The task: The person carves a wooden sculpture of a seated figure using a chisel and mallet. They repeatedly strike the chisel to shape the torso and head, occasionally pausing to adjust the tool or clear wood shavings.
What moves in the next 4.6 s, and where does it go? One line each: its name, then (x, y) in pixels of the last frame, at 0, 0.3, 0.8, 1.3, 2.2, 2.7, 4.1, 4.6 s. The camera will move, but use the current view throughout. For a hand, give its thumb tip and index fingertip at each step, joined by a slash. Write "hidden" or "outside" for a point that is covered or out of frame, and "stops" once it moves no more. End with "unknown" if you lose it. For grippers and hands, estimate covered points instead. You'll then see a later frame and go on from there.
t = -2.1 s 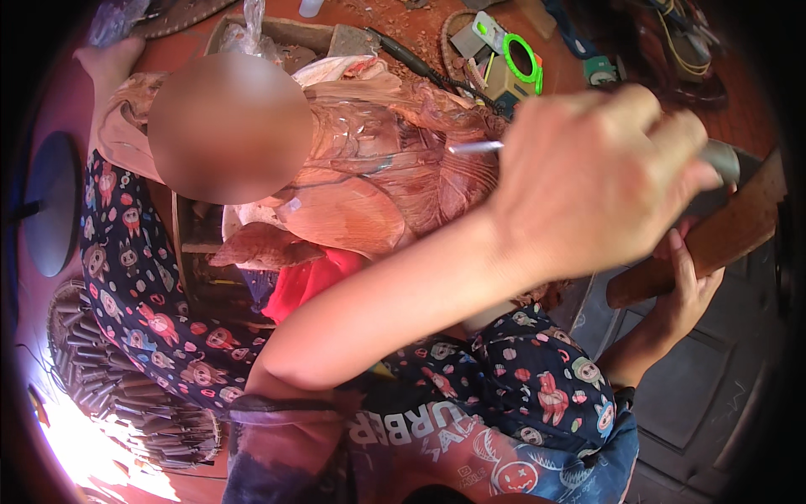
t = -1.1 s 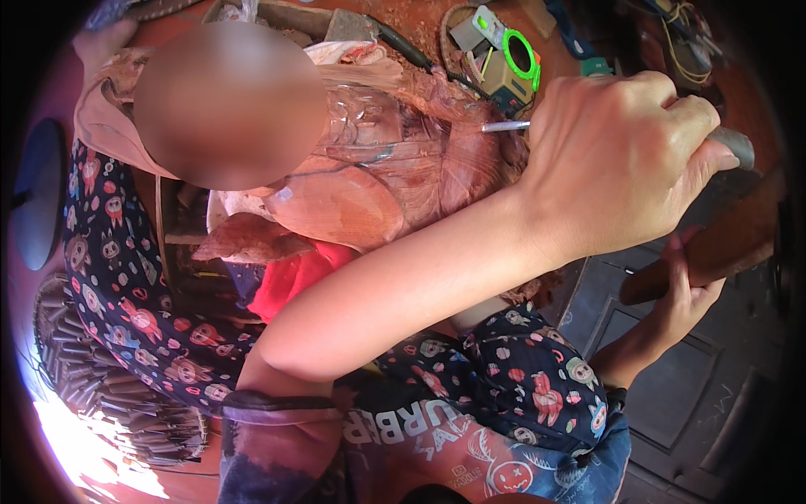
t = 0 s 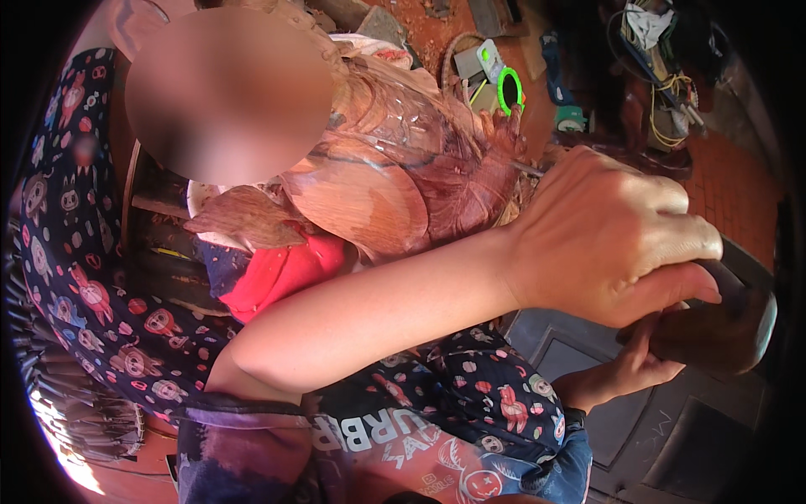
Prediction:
wood-handled gouge chisel: (630, 227) (627, 231) (607, 222) (619, 237) (635, 260) (598, 299) (438, 358) (298, 255)
long wooden mallet: (708, 334) (713, 333) (708, 335) (720, 363) (712, 407) (715, 370) (533, 278) (465, 354)
left hand: (697, 302)/(688, 251) (693, 309)/(682, 259) (677, 320)/(661, 269) (688, 324)/(667, 266) (680, 349)/(642, 264) (648, 392)/(668, 316) (477, 373)/(476, 345) (318, 304)/(304, 251)
right hand: (662, 303)/(704, 300) (663, 306)/(703, 306) (660, 304)/(690, 304) (654, 314)/(701, 313) (676, 312)/(729, 333) (649, 320)/(684, 322) (509, 331)/(522, 300) (486, 374)/(487, 338)

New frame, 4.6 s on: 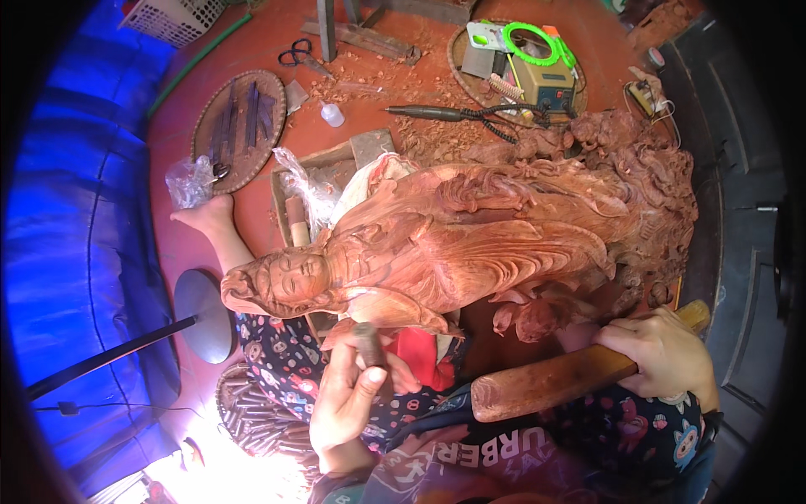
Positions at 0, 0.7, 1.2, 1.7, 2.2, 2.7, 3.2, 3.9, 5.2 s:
wood-handled gouge chisel: (369, 345) (355, 334) (359, 323) (352, 321) (360, 320) (356, 335) (361, 334) (355, 360) (361, 340)
long wooden mallet: (586, 368) (582, 374) (581, 373) (554, 424) (511, 473) (523, 477) (544, 495) (543, 434) (553, 459)
left hand: (382, 368)/(381, 339) (369, 343)/(320, 340) (385, 312)/(350, 328) (379, 293)/(357, 311) (392, 286)/(374, 299) (389, 289)/(374, 302) (395, 287)/(382, 299) (386, 342)/(353, 344) (394, 293)/(374, 304)
right hand: (621, 383)/(604, 345) (623, 383)/(599, 349) (622, 383)/(593, 344) (571, 409)/(534, 404) (528, 457)/(451, 484) (543, 462)/(493, 487) (537, 478)/outside (566, 425)/(533, 431) (553, 449)/(514, 477)

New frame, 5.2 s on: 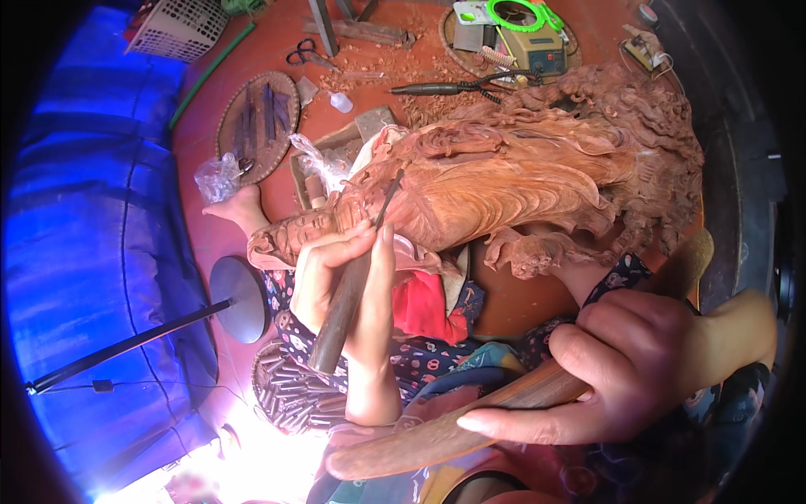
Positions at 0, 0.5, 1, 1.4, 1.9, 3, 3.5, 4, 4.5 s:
wood-handled gouge chisel: (355, 272) (363, 273) (360, 271) (351, 279) (353, 274) (434, 198) (422, 282) (347, 271) (359, 271)
long wooden mallet: (542, 388) (546, 389) (546, 388) (542, 379) (538, 396) (680, 65) (645, 100) (555, 202) (558, 200)
left hand: (382, 230)/(363, 238) (387, 221)/(375, 225) (383, 225)/(367, 234) (374, 235)/(356, 245) (379, 227)/(363, 235) (449, 235)/(411, 187) (480, 278)/(438, 218) (365, 233)/(339, 252) (375, 221)/(349, 249)
right hand: (546, 381)/(495, 400) (548, 377)/(519, 396) (544, 388)/(511, 411) (534, 387)/(503, 399) (525, 395)/(495, 418) (669, 213)/(642, 125) (653, 216)/(637, 161) (628, 271)/(611, 196) (632, 275)/(613, 202)

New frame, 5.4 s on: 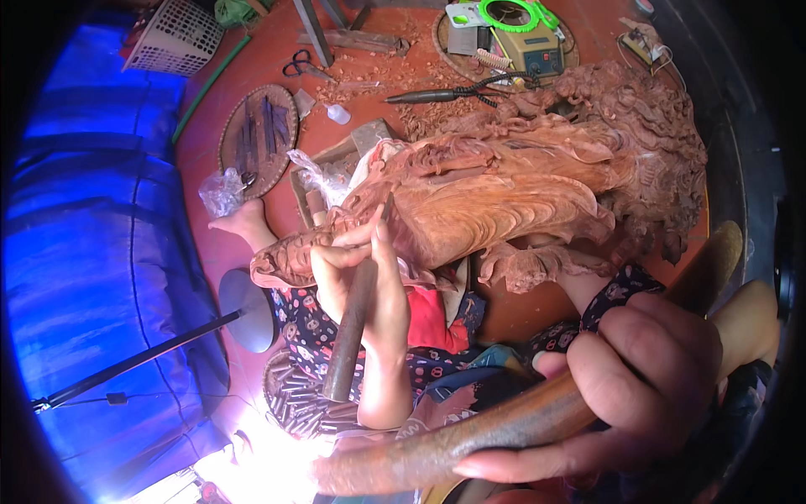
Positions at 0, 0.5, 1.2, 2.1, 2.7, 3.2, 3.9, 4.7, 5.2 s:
wood-handled gouge chisel: (359, 299) (355, 293) (363, 279) (488, 113) (463, 95) (468, 102) (459, 95) (450, 98) (449, 87)
long wooden mallet: (548, 413) (555, 387) (569, 341) (652, 84) (632, 96) (633, 96) (635, 85) (657, 84) (638, 81)
left hand: (378, 225)/(361, 254) (378, 216)/(365, 244) (386, 213)/(368, 242) (534, 75)/(506, 58) (491, 43)/(467, 34) (499, 52)/(479, 46) (477, 41)/(461, 38) (475, 43)/(444, 28) (451, 34)/(433, 20)
right hand: (585, 338)/(468, 425) (598, 337)/(488, 427) (576, 349)/(541, 373) (658, 161)/(634, 92) (640, 159)/(614, 105) (629, 143)/(615, 97) (631, 121)/(617, 49) (651, 125)/(645, 50) (628, 120)/(613, 45)

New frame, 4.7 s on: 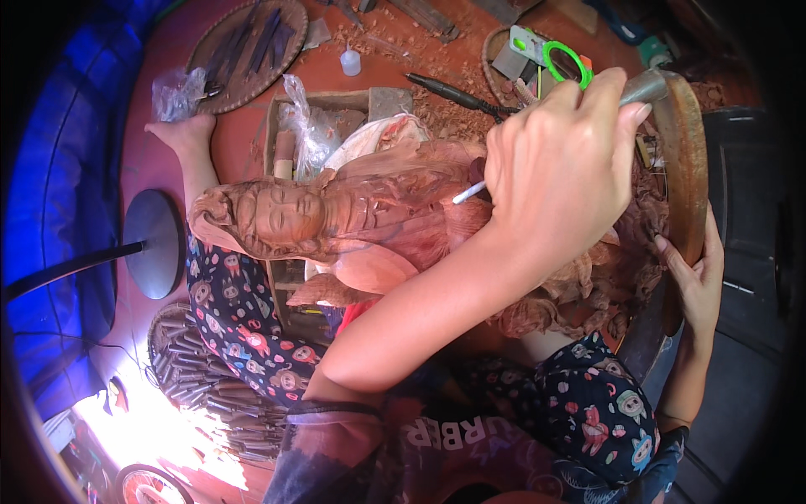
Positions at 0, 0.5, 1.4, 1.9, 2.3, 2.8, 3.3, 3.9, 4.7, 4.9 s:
wood-handled gouge chisel: (563, 139) (550, 121) (529, 104) (526, 105) (534, 109) (558, 138) (544, 119) (543, 110) (553, 116) (554, 121)
long wooden mallet: (684, 214) (673, 205) (674, 150) (675, 136) (684, 144) (694, 155) (691, 159) (703, 149) (707, 158) (703, 163)
left hand: (630, 120)/(606, 82) (595, 85)/(579, 57) (563, 67)/(534, 26) (567, 65)/(530, 23) (573, 77)/(549, 35) (595, 121)/(592, 68) (591, 90)/(571, 48) (592, 84)/(570, 36) (606, 84)/(583, 29) (614, 103)/(599, 42)
right hand: (664, 240)/(687, 185) (652, 229)/(667, 166) (656, 184)/(664, 123) (662, 178)/(667, 108) (674, 181)/(683, 113) (681, 195)/(695, 131) (675, 200)/(692, 138) (680, 191)/(698, 130) (694, 201)/(716, 143) (689, 210)/(711, 150)

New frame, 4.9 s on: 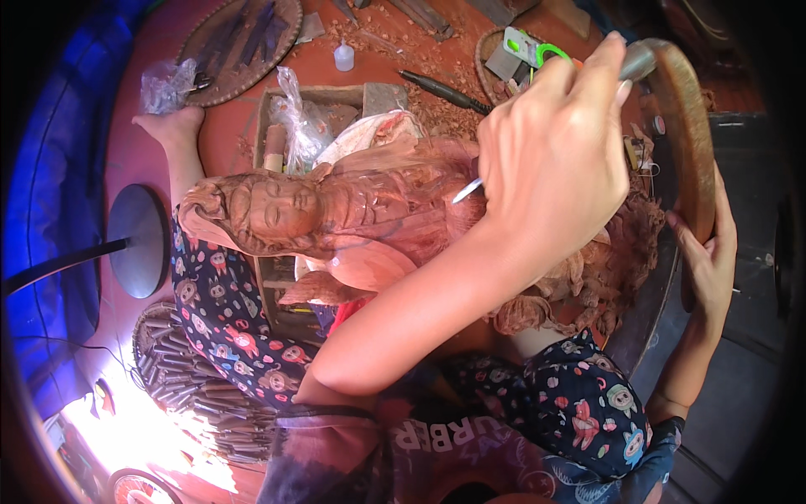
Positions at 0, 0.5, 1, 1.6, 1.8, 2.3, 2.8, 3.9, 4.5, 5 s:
wood-handled gouge chisel: (557, 123) (567, 129) (579, 128) (585, 167) (580, 190) (461, 379) hidden hidden hidden hidden
long wooden mallet: (693, 166) (701, 170) (734, 168) (755, 278) (761, 291) (639, 306) (529, 368) (538, 363) (727, 212) (693, 209)
narrow-bladed chisel: hidden hidden hidden hidden hidden hidden hidden hidden (587, 312) (585, 154)
left hand: (616, 109)/(605, 51) (628, 110)/(617, 56) (636, 116)/(628, 64) (664, 176)/(669, 84) (665, 196)/(665, 112) (499, 396)/(504, 364) (193, 414)/(192, 417) (205, 386)/(200, 390) (635, 322)/(652, 276) (656, 140)/(640, 107)
right hand: (678, 210)/(701, 154) (673, 219)/(697, 163) (706, 231)/(738, 189) (724, 263)/(752, 247) (729, 268)/(759, 257) (617, 359)/(626, 302) (577, 379)/(546, 354) (566, 376)/(544, 339) (688, 261)/(698, 217) (666, 246)/(672, 220)

